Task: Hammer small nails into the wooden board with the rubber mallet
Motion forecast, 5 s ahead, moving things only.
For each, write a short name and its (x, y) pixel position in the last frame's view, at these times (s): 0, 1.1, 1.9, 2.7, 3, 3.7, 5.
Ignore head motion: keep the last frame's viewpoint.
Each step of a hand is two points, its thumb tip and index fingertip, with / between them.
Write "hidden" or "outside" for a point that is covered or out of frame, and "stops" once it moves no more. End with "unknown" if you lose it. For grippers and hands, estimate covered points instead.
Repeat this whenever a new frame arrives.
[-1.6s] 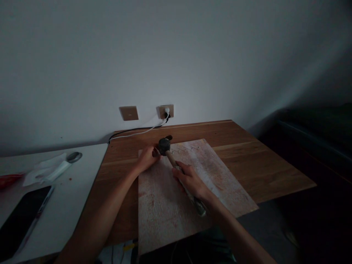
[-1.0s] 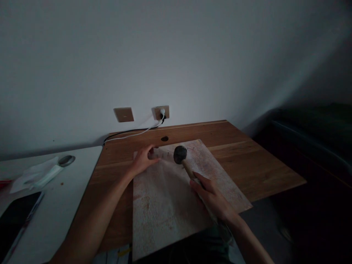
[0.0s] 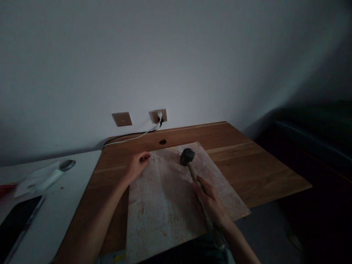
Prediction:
black rubber mallet with pale handle: (198, 186) (161, 179) (195, 183) (185, 172) (185, 177) (191, 196) (199, 195)
left hand: (148, 158)/(151, 157) (147, 163)/(147, 153) (148, 162)/(147, 154) (137, 154)/(137, 153) (137, 154)/(137, 154) (137, 156)/(138, 153) (179, 147)/(180, 145)
right hand: (192, 182)/(190, 184) (153, 178)/(155, 182) (193, 183)/(189, 184) (192, 194)/(181, 182) (177, 183)/(175, 172) (176, 231)/(176, 211) (268, 205)/(270, 191)

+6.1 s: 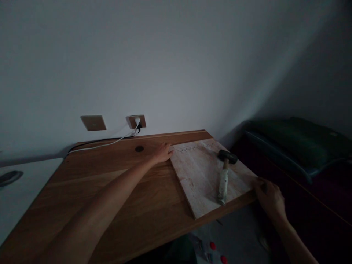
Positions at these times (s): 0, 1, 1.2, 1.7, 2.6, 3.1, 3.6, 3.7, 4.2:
pale square wooden board: (211, 173) (153, 205) (153, 208) stops
left hand: (173, 152)/(172, 147) (133, 171)/(135, 167) (127, 175)/(131, 172) (123, 170)/(130, 170) (136, 168)/(132, 172) (138, 167)/(137, 168) (138, 166)/(135, 170) (136, 167)/(134, 169) (133, 171)/(133, 169)
right hand: (255, 180)/(256, 178) (190, 171)/(187, 168) (172, 161)/(174, 161) (167, 167)/(167, 167) (158, 164)/(160, 166) (150, 165)/(152, 166) (144, 167)/(145, 168) (145, 168)/(144, 170) (164, 186)/(160, 185)

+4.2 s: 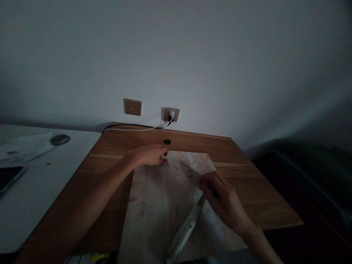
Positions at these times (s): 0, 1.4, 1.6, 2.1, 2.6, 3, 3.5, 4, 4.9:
black rubber mallet with pale handle: (197, 208) (197, 208) (197, 208) (197, 208) (197, 208) (197, 208) (197, 208) (217, 217) (230, 221)
pale square wooden board: (180, 201) (178, 194) (154, 192) (125, 192) (128, 191) (179, 197) stops
left hand: (165, 161)/(164, 159) (146, 247)/(153, 220) (115, 234)/(121, 214) (49, 224)/(56, 209) (56, 207)/(58, 201) (123, 219)/(125, 210) (152, 174)/(156, 167) (153, 169)/(156, 162) (185, 186)/(184, 176)
right hand: (204, 185)/(198, 183) (227, 234)/(227, 212) (198, 235)/(203, 212) (182, 237)/(180, 215) (184, 223)/(180, 206) (233, 217)/(228, 210) (211, 212)/(204, 197) (218, 209)/(210, 207) (233, 219)/(226, 195)

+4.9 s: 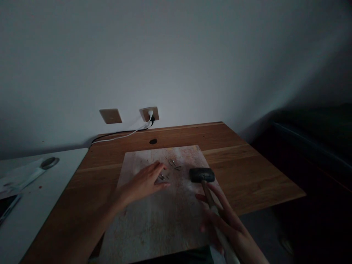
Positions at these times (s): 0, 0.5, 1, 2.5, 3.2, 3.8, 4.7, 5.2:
black rubber mallet with pale handle: (213, 209) (211, 192) (204, 190) (217, 192) (219, 193) (217, 190) (207, 172) (206, 172)
bunch of small metal nails: (174, 164) (172, 168) (173, 171) hidden (167, 171) stops
left hand: (168, 183)/(167, 173) (167, 173)/(172, 171) (173, 173)/(177, 170) (185, 170)/(190, 172) (183, 155)/(187, 154) (185, 155)/(186, 154) stops
right hand: (210, 207)/(209, 184) (204, 190)/(201, 181) (197, 188)/(196, 180) (211, 188)/(209, 182) (212, 187)/(211, 181) (211, 187)/(211, 194) (201, 169)/(203, 177) (201, 170)/(202, 176)

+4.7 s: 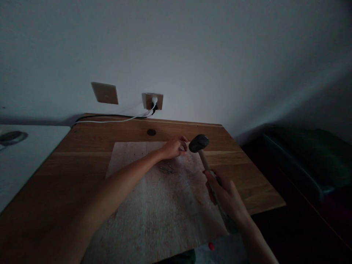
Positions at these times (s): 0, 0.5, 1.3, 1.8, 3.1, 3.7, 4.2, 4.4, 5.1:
black rubber mallet with pale handle: (211, 175) (209, 174) (209, 176) (208, 176) (212, 187) (214, 187) (213, 187) (212, 187) (202, 176)
left hand: (185, 153)/(185, 153) (185, 154)/(185, 152) (186, 154)/(186, 151) (185, 153)/(186, 152) (168, 165)/(172, 165) (176, 152)/(180, 151) (177, 151)/(179, 151) (177, 152)/(180, 150) (176, 153)/(182, 141)
right hand: (206, 171)/(204, 179) (205, 171)/(202, 177) (204, 174)/(201, 179) (203, 175)/(200, 177) (209, 185)/(202, 190) (209, 183)/(203, 189) (210, 184)/(203, 187) (208, 183)/(203, 185) (196, 171)/(192, 174)

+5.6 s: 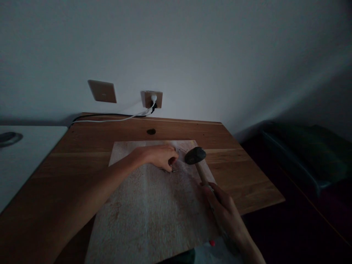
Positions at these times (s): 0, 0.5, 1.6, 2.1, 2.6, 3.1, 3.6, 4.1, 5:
black rubber mallet with pale handle: (207, 187) (210, 188) (208, 180) (191, 178) (194, 184) (196, 185) (196, 186) (196, 185) (183, 175)
left hand: (169, 168)/(169, 167) (165, 150)/(168, 154) (170, 152)/(176, 145) (168, 153)/(174, 143) (158, 171)/(159, 171) (154, 150)/(158, 153) (162, 151)/(163, 155) (164, 152)/(166, 152) (160, 152)/(167, 144)
right hand: (205, 186)/(200, 185) (209, 184)/(201, 184) (205, 180)/(199, 178) (185, 174)/(183, 178) (191, 182)/(187, 185) (193, 181)/(189, 185) (192, 180)/(188, 183) (193, 181)/(189, 187) (179, 174)/(178, 181)

